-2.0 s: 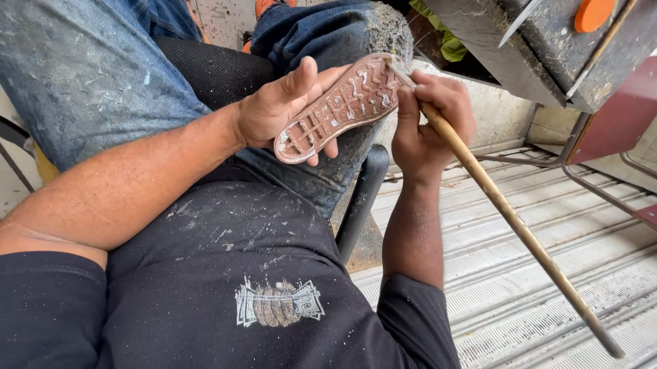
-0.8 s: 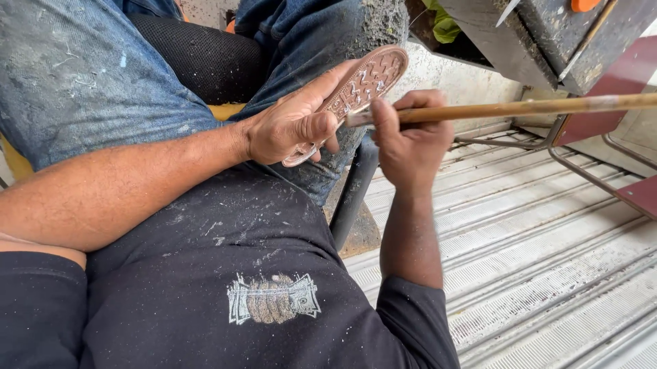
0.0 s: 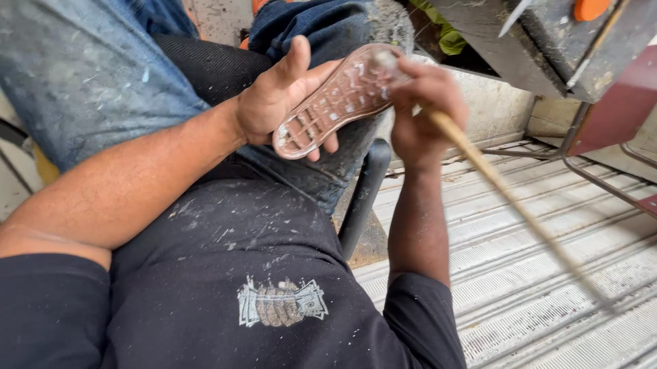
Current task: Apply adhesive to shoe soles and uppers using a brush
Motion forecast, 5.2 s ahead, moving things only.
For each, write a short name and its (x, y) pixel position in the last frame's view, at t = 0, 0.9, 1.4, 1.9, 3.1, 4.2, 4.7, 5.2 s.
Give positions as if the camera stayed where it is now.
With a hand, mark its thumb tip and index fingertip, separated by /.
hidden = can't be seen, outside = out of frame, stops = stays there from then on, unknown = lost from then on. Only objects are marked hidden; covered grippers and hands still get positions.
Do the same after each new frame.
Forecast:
brown rubber shoe sole: (338, 101) (340, 108) outside hidden outside hidden hidden hidden
long wooden-handled brush: (497, 181) (567, 149) (462, 101) (454, 107) (449, 97) (462, 109) outside outside
white strappy sandal: hidden hidden hidden outside outside outside (401, 48) (363, 61)
left hand: (300, 46)/(374, 72) (315, 61)/(366, 70) outside unknown
right hand: (391, 90)/(399, 97) (363, 108)/(373, 113) (370, 128)/(381, 120) (362, 121)/(373, 116) (364, 114)/(374, 105) (366, 116)/(379, 108) (646, 18)/outside outside

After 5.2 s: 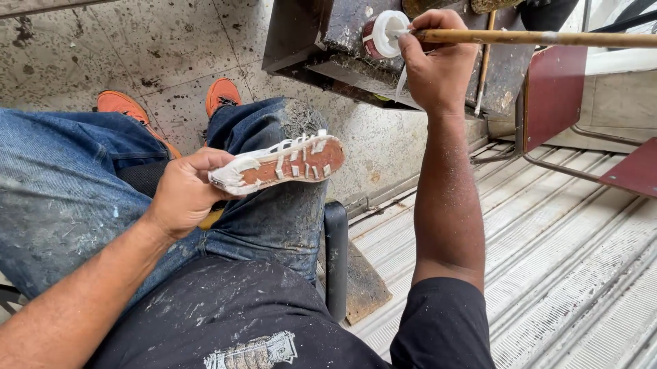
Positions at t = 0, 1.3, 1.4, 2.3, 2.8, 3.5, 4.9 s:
long wooden-handled brush: (529, 37) (426, 233) (413, 238) (434, 220) (412, 266) (442, 173) (411, 237)
white strappy sandal: (279, 165) (251, 229) (252, 240) (282, 252) (273, 254) (284, 248) (281, 254)
left hand: (246, 193)/(240, 164) (271, 218)/(267, 207) (270, 228)/(271, 215) (277, 247)/(278, 242) stops
right hand: (405, 33)/(416, 28) (360, 214)/(374, 205) (343, 217)/(357, 210) (357, 210)/(379, 200) (331, 246)/(359, 238) (367, 166)/(385, 160) (336, 228)/(364, 227)

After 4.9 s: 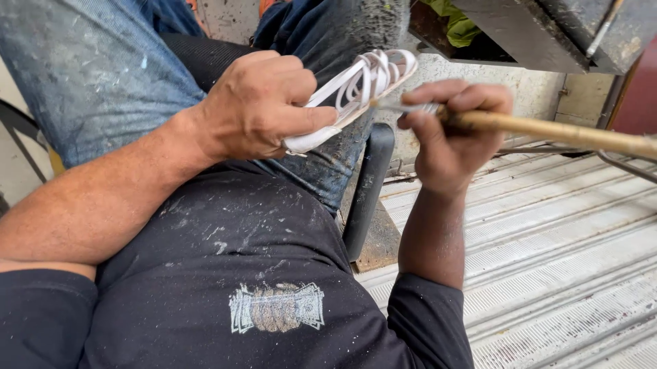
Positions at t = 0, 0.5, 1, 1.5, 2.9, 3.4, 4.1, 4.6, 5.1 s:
long wooden-handled brush: (524, 126) (548, 61) (498, 101) (505, 139) (566, 130) (583, 171) (579, 125) (653, 135) (589, 121)
white strappy sandal: (351, 99) (345, 97) (351, 92) (351, 81) (358, 71) (363, 71) (368, 72) (357, 106) (346, 128)
left hand: (329, 119)/(332, 111) (323, 119)/(324, 113) (328, 113)/(332, 107) (326, 98)/(312, 107) (334, 62)/(355, 72) (337, 75)/(352, 89) (336, 75)/(356, 89) (375, 53)/(371, 69) (372, 62)/(363, 60)
right hand: (416, 107)/(457, 107) (455, 59)/(478, 54) (404, 110)/(443, 95) (384, 125)/(431, 115) (451, 78)/(473, 76) (424, 121)/(474, 114) (437, 111)/(500, 94) (451, 113)/(527, 101) (414, 119)/(470, 107)

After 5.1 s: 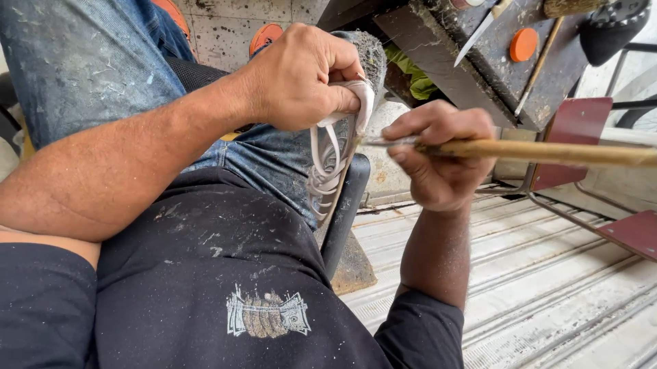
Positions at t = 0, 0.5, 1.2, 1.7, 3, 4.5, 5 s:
long wooden-handled brush: (513, 150) (518, 169) (527, 158) (498, 132) (520, 89) outside (563, 63)
white strappy sandal: (337, 152) (339, 149) (386, 87) (366, 91) (363, 99) (265, 129) (267, 139)
left hand: (360, 102)/(353, 100) (362, 107)/(354, 108) (358, 100)/(361, 108) (330, 116)/(330, 121) (328, 124)/(322, 127) (272, 82)/(275, 75) (273, 110)/(278, 82)
right hand: (397, 144)/(437, 137) (413, 140)/(451, 145) (423, 125)/(462, 132) (413, 105)/(436, 109) (437, 73)/(465, 78) outside (544, 10)/(529, 28)

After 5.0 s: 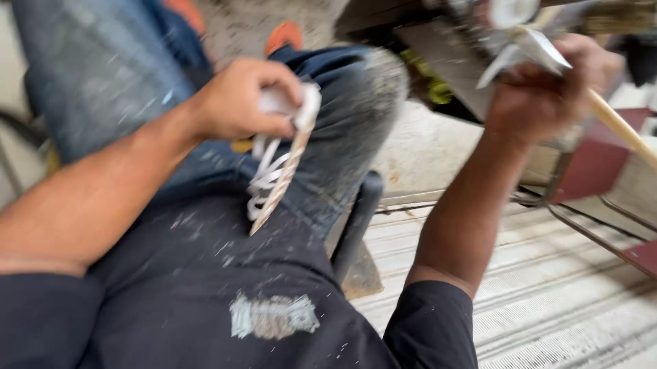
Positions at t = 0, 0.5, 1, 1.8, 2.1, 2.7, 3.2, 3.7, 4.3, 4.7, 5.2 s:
long wooden-handled brush: (601, 108) (447, 193) (444, 175) (399, 225) (405, 233) (374, 240) (384, 216) (404, 229) (428, 268) outside outside
white strappy sandal: (282, 159) (280, 180) (277, 186) (278, 172) (280, 173) (278, 164) (278, 166) (278, 171) (282, 164) (293, 172) (297, 175)
left hand: (289, 130)/(296, 102) (299, 165)/(300, 136) (300, 171)/(302, 147) (297, 156)/(295, 126) (297, 155)/(300, 127) (294, 147)/(295, 119) (293, 147)/(293, 121) (299, 154)/(297, 127) (297, 131)/(304, 113) (317, 145)/(311, 142) (262, 193)/(297, 164)
right hand: (587, 49)/(568, 65) (347, 175)/(368, 168) (356, 163)/(379, 155) (309, 216)/(326, 216) (322, 189)/(343, 192) (282, 235)/(303, 235) (302, 205)/(328, 205) (318, 188)/(337, 193) (326, 249)/(330, 251) (561, 41)/(574, 40) (562, 10)/(581, 7)

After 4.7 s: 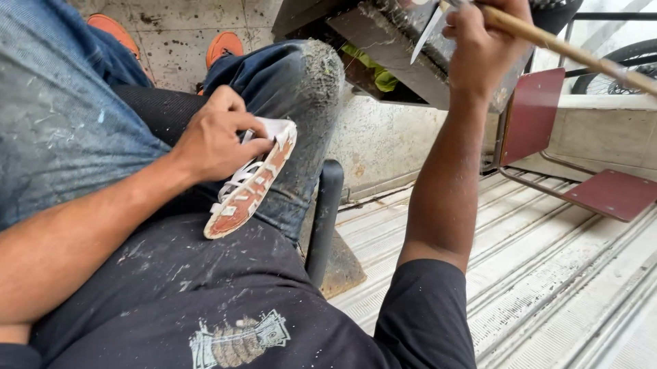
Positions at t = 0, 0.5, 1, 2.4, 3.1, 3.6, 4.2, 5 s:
long wooden-handled brush: (552, 43) (561, 9) (511, 80) (421, 158) (367, 148) (361, 232) (369, 177) (563, 1)
white strappy sandal: (251, 177) (255, 178) (239, 123) (248, 152) (249, 160) (241, 146) (244, 151) (228, 67)
left hand: (270, 146)/(264, 144) (223, 202)/(254, 167) (222, 123)/(235, 106) (244, 180)/(243, 160) (239, 176)/(245, 159) (245, 154)/(236, 134) (240, 166)/(238, 149) (217, 115)/(213, 41)
right hand: (466, 11)/(476, 8) outside (497, 28)/(478, 42) (337, 135)/(365, 129) (311, 162)/(341, 138) (282, 235)/(313, 224) (302, 182)/(329, 175) outside

